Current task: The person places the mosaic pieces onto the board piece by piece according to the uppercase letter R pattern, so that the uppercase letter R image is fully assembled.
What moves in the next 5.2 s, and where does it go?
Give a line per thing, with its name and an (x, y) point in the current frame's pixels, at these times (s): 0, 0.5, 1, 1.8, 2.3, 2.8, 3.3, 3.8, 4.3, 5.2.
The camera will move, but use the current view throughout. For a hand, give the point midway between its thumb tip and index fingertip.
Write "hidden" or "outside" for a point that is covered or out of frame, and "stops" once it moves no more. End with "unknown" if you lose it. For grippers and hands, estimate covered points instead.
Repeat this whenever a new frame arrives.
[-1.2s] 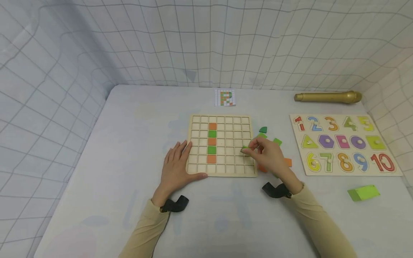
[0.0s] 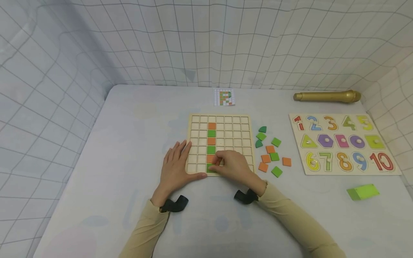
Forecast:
light green square tile: (276, 142) (276, 142) (276, 142) (276, 142) (276, 142) (276, 142) (276, 141) (278, 141) (269, 132) (221, 125)
right hand: (205, 167) (206, 168) (207, 169) (230, 143) (260, 127) (269, 134) (269, 142) (270, 142) (261, 134) (215, 124)

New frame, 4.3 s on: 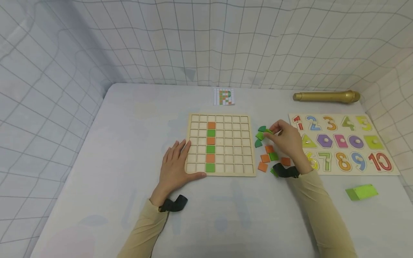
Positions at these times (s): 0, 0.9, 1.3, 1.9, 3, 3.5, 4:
light green square tile: (269, 132) (221, 125) stops
right hand: (261, 133) (215, 123) (214, 124) (214, 125) (242, 118) (263, 128) (264, 143)

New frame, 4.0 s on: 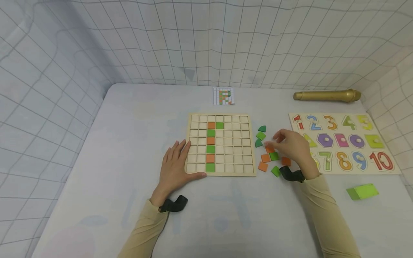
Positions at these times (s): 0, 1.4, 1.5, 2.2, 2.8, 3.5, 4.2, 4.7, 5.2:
orange square tile: (269, 148) (270, 146) (270, 146) (257, 132) (231, 124) (228, 126) stops
right hand: (264, 143) (263, 147) (263, 147) (250, 132) (226, 123) (222, 124) (223, 125) (223, 125) (232, 118)

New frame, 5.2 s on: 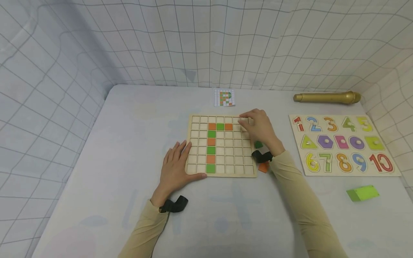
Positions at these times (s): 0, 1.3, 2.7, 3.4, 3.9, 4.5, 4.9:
dark green quarter-circle tile: hidden (263, 129) (262, 125) (239, 123) (236, 127) stops
right hand: (233, 120) (255, 129) (255, 126) (233, 125) stops

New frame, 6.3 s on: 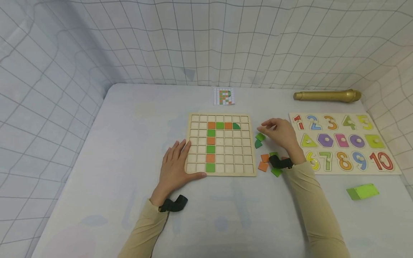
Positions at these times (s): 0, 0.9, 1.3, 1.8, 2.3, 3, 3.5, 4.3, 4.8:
light green square tile: (260, 137) (260, 136) (260, 137) (262, 138) (264, 141) (264, 141) (246, 133) (237, 133) (236, 133)
right hand: (254, 128) (255, 136) (254, 137) (257, 140) (258, 141) (257, 140) (241, 134) (232, 132) (231, 132)

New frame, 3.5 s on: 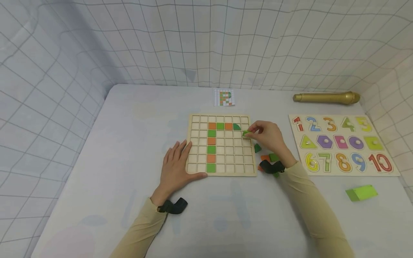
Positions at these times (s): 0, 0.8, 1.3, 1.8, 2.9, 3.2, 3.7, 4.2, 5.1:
light green square tile: (246, 133) (237, 134) stops
right hand: (241, 134) (232, 132) (231, 133) (235, 133) (254, 141) (253, 144) (252, 148) stops

